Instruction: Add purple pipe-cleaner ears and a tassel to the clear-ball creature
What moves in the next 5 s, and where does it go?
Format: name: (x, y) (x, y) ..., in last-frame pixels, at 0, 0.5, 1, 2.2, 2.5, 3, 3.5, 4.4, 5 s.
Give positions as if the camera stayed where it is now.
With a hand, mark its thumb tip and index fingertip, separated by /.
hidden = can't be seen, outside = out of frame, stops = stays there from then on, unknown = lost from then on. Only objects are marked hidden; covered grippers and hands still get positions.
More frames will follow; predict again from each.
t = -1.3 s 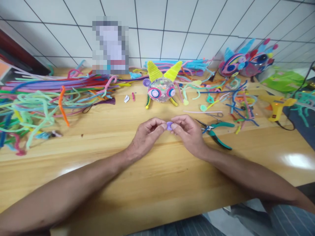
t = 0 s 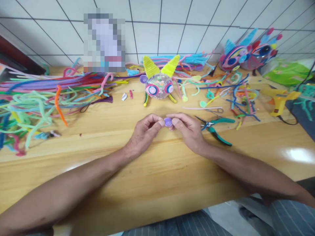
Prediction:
left hand: (166, 121)/(162, 126) (167, 123)/(162, 128) (169, 123)/(164, 128) (165, 120)/(162, 127) (163, 118)/(162, 126) (166, 123)/(164, 124) (166, 127)/(164, 130) (163, 127)/(165, 130) (163, 130)/(163, 131)
right hand: (171, 120)/(165, 118) (168, 124)/(164, 119) (167, 125)/(164, 119) (169, 123)/(167, 117) (168, 122)/(169, 122) (166, 125)/(167, 120) (167, 125)/(167, 126) stops

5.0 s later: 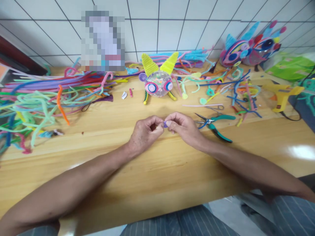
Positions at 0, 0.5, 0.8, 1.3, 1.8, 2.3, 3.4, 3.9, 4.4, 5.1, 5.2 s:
left hand: (163, 127)/(163, 129) (166, 123)/(163, 127) (166, 122)/(161, 127) (169, 124)/(165, 126) (169, 121)/(163, 128) (168, 120)/(162, 126) (167, 121)/(163, 124) (170, 122)/(163, 123) (171, 126)/(167, 128) (164, 117)/(160, 126) (163, 116)/(160, 125)
right hand: (165, 123)/(165, 123) (166, 122)/(166, 118) (166, 122)/(167, 118) (168, 117)/(170, 123) (170, 115)/(171, 122) (166, 121)/(172, 126) (165, 123)/(169, 126) (166, 120)/(170, 123) (168, 121)/(170, 123) (167, 120)/(165, 119) (167, 119)/(166, 118)

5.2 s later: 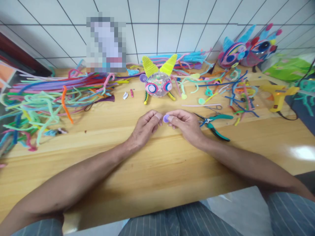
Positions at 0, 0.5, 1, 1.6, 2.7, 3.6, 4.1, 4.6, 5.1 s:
purple pipe-cleaner coil: (166, 119) (167, 120) (168, 120) (171, 126) (200, 123) (177, 130) stops
left hand: (163, 115)/(160, 124) (167, 121)/(163, 125) (165, 119)/(162, 126) (173, 130)/(165, 134) (176, 139)/(168, 139) (167, 131)/(166, 134) (170, 132)/(166, 134) (170, 133)/(168, 137) (171, 132)/(168, 137)
right hand: (167, 118)/(165, 117) (168, 120)/(168, 122) (167, 119)/(166, 119) (171, 129)/(171, 125) (200, 123)/(197, 119) (194, 127)/(187, 127) (243, 74)/(236, 70) (232, 64)/(240, 51) unknown

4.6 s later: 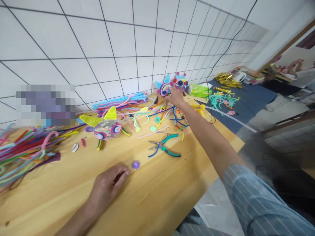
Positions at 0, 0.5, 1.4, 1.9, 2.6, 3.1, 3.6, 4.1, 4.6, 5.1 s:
purple pipe-cleaner coil: (136, 165) (136, 165) (136, 165) (136, 165) (136, 165) (136, 165) (136, 165) (136, 165) (136, 166) (123, 168)
left hand: (127, 172)/(127, 176) (129, 170)/(128, 175) (133, 178)/(123, 192) (134, 180)/(121, 195) (134, 182)/(122, 194) (132, 183)/(117, 199) (132, 184)/(118, 198) (130, 183)/(116, 199) (132, 182)/(122, 194) (123, 175)/(122, 169)

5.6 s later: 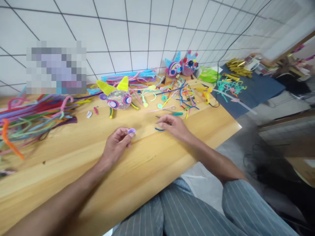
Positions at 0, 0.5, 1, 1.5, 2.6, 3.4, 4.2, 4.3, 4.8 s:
yellow hot glue gun: (206, 92) (203, 92) (192, 94) (173, 96) hidden (154, 120) stops
left hand: (135, 134)/(130, 134) (133, 131)/(132, 133) (133, 130)/(132, 133) (132, 130)/(133, 132) (135, 133)/(136, 135) stops
right hand: (158, 124)/(159, 124) (204, 100)/(211, 97) unknown

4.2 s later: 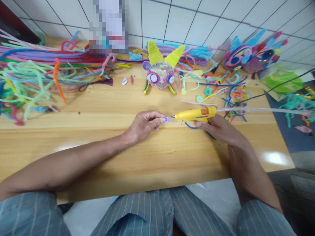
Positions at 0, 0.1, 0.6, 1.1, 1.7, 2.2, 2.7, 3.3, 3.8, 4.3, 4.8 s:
purple pipe-cleaner coil: (166, 120) (166, 120) (167, 120) (166, 120) (162, 117) (166, 116) (166, 115) (166, 114) (192, 75) (178, 67) (177, 69)
yellow hot glue gun: (198, 115) (198, 115) (197, 115) (198, 114) (235, 94) (284, 104) (277, 106) stops
left hand: (167, 120)/(167, 121) (167, 120)/(167, 121) (166, 121)/(167, 122) (166, 120)/(166, 121) (166, 118)/(164, 118) (169, 120)/(161, 118) (167, 116)/(162, 117) (169, 119)/(164, 117) (155, 93)/(144, 82) (160, 85)/(148, 70) (164, 85)/(152, 72)
right hand: (192, 125)/(197, 128) (191, 125)/(195, 127) (190, 125)/(194, 127) (192, 125)/(192, 125) (223, 106)/(217, 107) (270, 107)/(269, 109) (261, 117)/(267, 119) (164, 118)/(166, 116) (193, 74)/(193, 78) (179, 67)/(179, 69) (178, 68)/(177, 70)

